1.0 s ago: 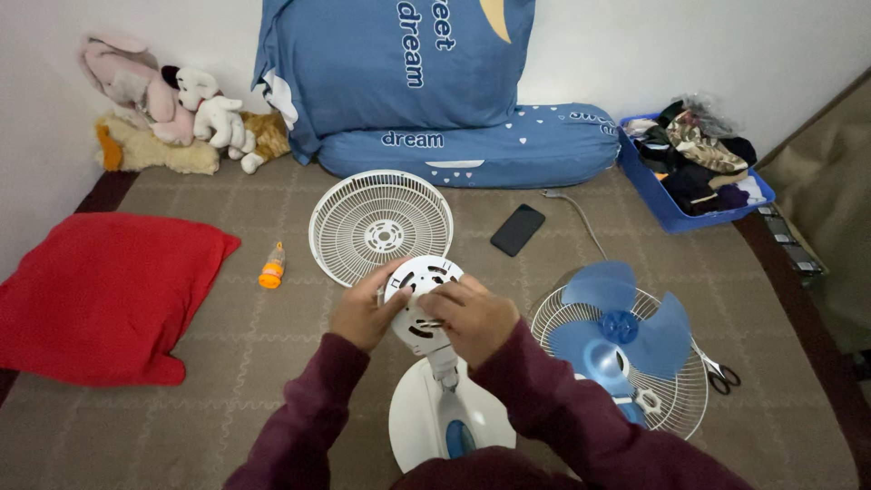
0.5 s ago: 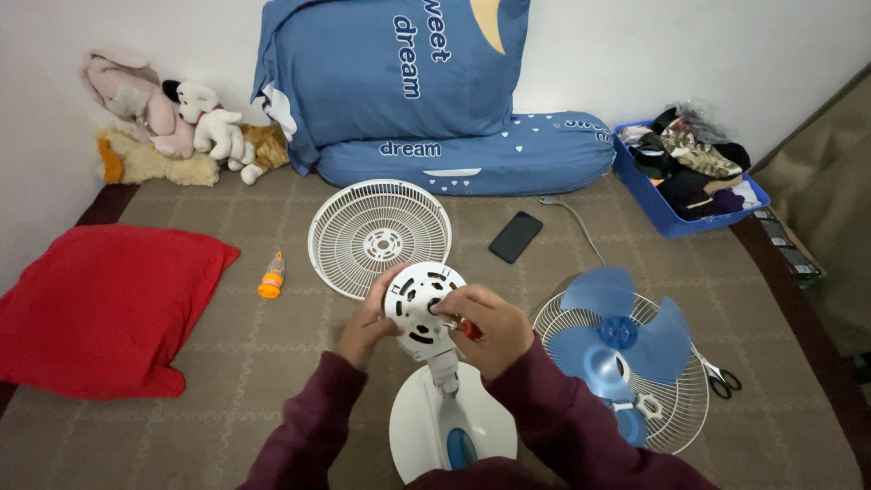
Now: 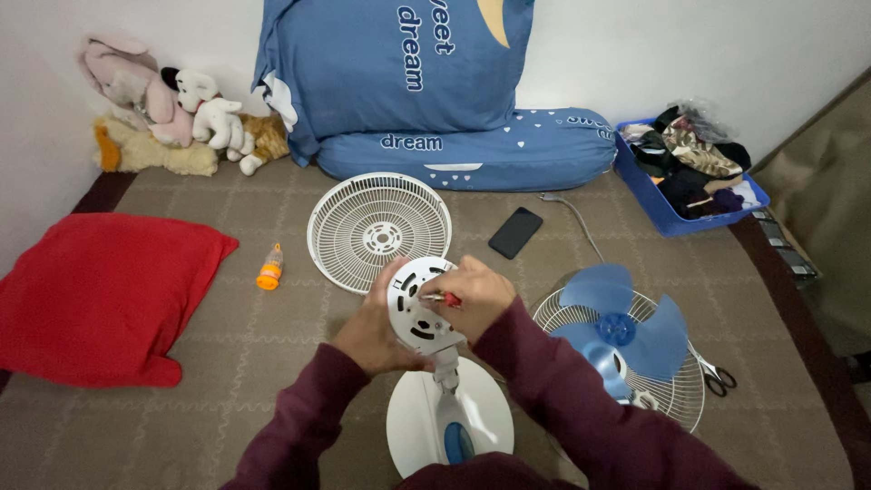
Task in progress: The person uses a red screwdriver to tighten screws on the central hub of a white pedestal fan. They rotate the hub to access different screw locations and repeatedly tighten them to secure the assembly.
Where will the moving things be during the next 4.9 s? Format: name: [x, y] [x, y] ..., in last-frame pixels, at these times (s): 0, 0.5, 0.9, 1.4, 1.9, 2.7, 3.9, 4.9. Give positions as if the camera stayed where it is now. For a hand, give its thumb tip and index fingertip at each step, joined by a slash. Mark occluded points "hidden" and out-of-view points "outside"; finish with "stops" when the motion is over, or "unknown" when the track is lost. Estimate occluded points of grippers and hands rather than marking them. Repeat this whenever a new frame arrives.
white pedestal fan body: [425, 313] [427, 319] [426, 322] [427, 323] [430, 322] [422, 327] [407, 339] [415, 336]
red screwdriver: [444, 298] [423, 283] [425, 270] [410, 286] [472, 246] hidden hidden [436, 282]
left hand: [434, 370]/[404, 259] [429, 368]/[396, 261] [426, 369]/[403, 266] [426, 369]/[394, 258] [428, 374]/[407, 269] [409, 326]/[383, 275] [422, 383]/[363, 294] [428, 388]/[370, 298]
right hand: [427, 305]/[423, 291] [415, 311]/[409, 300] [413, 299]/[412, 285] [407, 317]/[409, 304] [450, 249]/[446, 245] [420, 293]/[407, 299] [436, 323]/[416, 328] [417, 302]/[413, 295]

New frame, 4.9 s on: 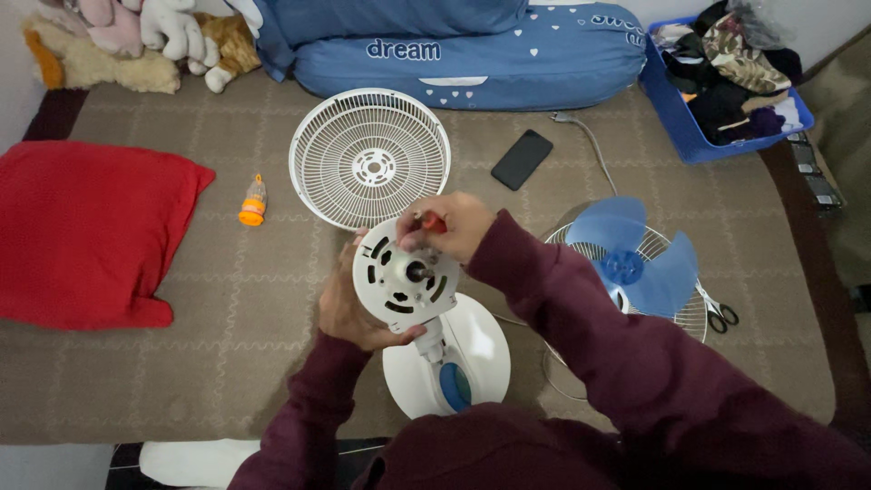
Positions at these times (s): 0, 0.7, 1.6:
red screwdriver: [429, 223] [391, 246] [394, 240]
left hand: [422, 333]/[353, 241] [427, 325]/[366, 235] [433, 323]/[371, 234]
right hand: [407, 247]/[403, 238] [386, 271]/[383, 253] [400, 271]/[405, 248]

